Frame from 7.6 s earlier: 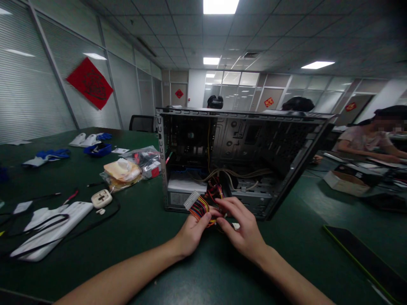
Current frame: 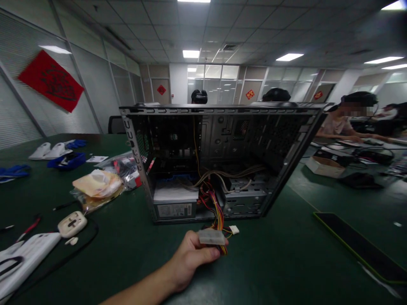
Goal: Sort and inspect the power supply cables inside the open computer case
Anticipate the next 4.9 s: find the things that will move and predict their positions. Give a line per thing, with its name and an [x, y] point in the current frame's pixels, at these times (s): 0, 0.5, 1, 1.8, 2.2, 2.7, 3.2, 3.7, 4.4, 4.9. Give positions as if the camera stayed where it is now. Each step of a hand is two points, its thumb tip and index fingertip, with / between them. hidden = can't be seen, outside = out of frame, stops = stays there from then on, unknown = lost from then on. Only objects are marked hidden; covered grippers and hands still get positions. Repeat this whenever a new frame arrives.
multicolored power cable bundle with white 24-pin connector: [214, 237] [216, 232] [205, 218] [184, 172] [169, 159] [169, 159] [170, 163] [170, 168] [223, 241] [222, 230]
left hand: [221, 253]/[226, 246] [223, 246]/[226, 248] [202, 220]/[200, 242] [206, 222]/[212, 243] [211, 228]/[214, 252] [212, 232]/[213, 256] [208, 228]/[207, 222] [188, 209]/[194, 194] [216, 249]/[210, 255] [217, 242]/[220, 254]

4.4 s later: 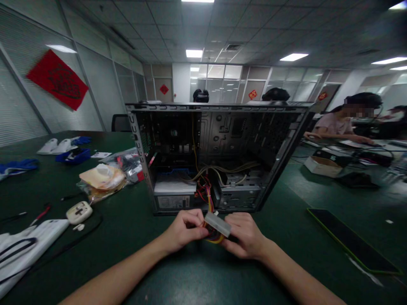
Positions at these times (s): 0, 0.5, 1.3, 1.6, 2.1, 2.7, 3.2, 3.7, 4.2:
multicolored power cable bundle with white 24-pin connector: [216, 229] [216, 219] [212, 220] [211, 221] [210, 225] [206, 225] [204, 226] [206, 220] [207, 228]
left hand: [208, 233]/[204, 240] [211, 229]/[213, 240] [206, 225]/[207, 231] [207, 226]/[209, 233] [212, 231]/[213, 236] [208, 230]/[211, 233] [206, 231]/[208, 234] [209, 225]/[208, 230] [207, 234]/[207, 235]
right hand: [218, 241]/[224, 240] [219, 227]/[224, 245] [216, 228]/[214, 238] [217, 230]/[213, 240] [215, 235]/[208, 237] [213, 236]/[211, 239] [212, 234]/[206, 233] [215, 232]/[208, 235] [207, 248]/[210, 244]

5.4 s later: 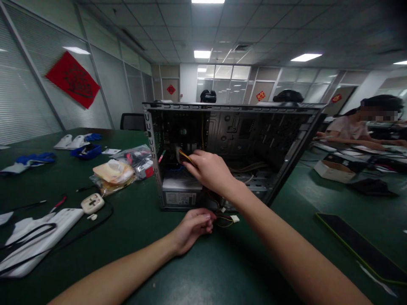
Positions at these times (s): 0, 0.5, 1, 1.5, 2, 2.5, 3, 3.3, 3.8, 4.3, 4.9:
multicolored power cable bundle with white 24-pin connector: [184, 157] [180, 149] [179, 151] [180, 151] [177, 151] [190, 164] [209, 198] [228, 207] [222, 204] stops
left hand: [211, 217]/[215, 219] [211, 221]/[215, 224] [212, 222]/[215, 224] [211, 226]/[219, 219] [209, 222]/[214, 212] [186, 182]/[195, 173] [203, 208]/[206, 208] [223, 221]/[218, 225] [214, 211]/[215, 217] [216, 212]/[215, 216] [218, 213]/[218, 215]
right hand: [185, 165]/[189, 167] [180, 153]/[185, 155] [180, 154]/[185, 156] [181, 151]/[185, 155] [176, 151]/[181, 155] [223, 223]/[222, 221] [225, 243]/[221, 228] [226, 217]/[216, 216] [221, 210]/[215, 219] [221, 211]/[211, 213] [221, 212]/[213, 213]

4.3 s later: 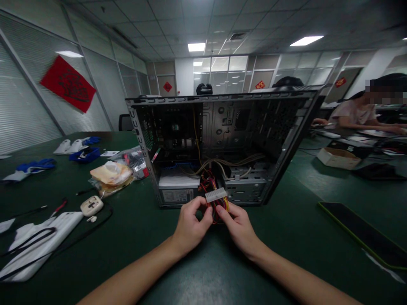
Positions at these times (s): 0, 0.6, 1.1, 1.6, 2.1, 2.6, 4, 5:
multicolored power cable bundle with white 24-pin connector: [217, 201] [217, 202] [216, 202] [215, 204] [212, 204] [211, 205] [206, 206] [204, 207]
right hand: [217, 207]/[208, 209] [217, 208]/[209, 210] [216, 208]/[208, 209] [214, 211]/[205, 210] [215, 212]/[213, 212] [214, 214]/[213, 214] stops

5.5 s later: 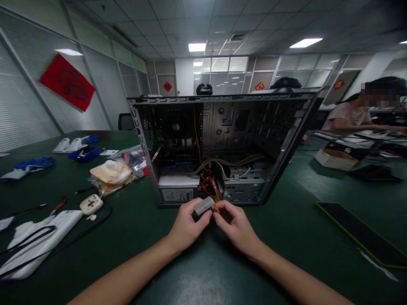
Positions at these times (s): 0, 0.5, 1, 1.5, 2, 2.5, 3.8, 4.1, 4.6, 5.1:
multicolored power cable bundle with white 24-pin connector: [206, 207] [206, 209] [205, 209] [205, 210] [194, 211] [174, 146] [175, 148] [175, 148] [172, 147] [183, 160]
left hand: [211, 212]/[210, 215] [212, 213]/[209, 218] [212, 215]/[211, 218] [213, 218]/[210, 220] [187, 207]/[202, 205] [190, 197]/[198, 206] [194, 200]/[199, 208] [195, 201]/[200, 208] [196, 203]/[201, 208] [178, 168]/[186, 168]
right hand: [214, 214]/[212, 214] [215, 214]/[213, 217] [217, 214]/[215, 220] [214, 225]/[211, 221] [196, 228]/[193, 222] [173, 151]/[177, 152] [177, 151]/[181, 153] [176, 150]/[181, 152] [174, 148]/[177, 151] [213, 181]/[215, 184]

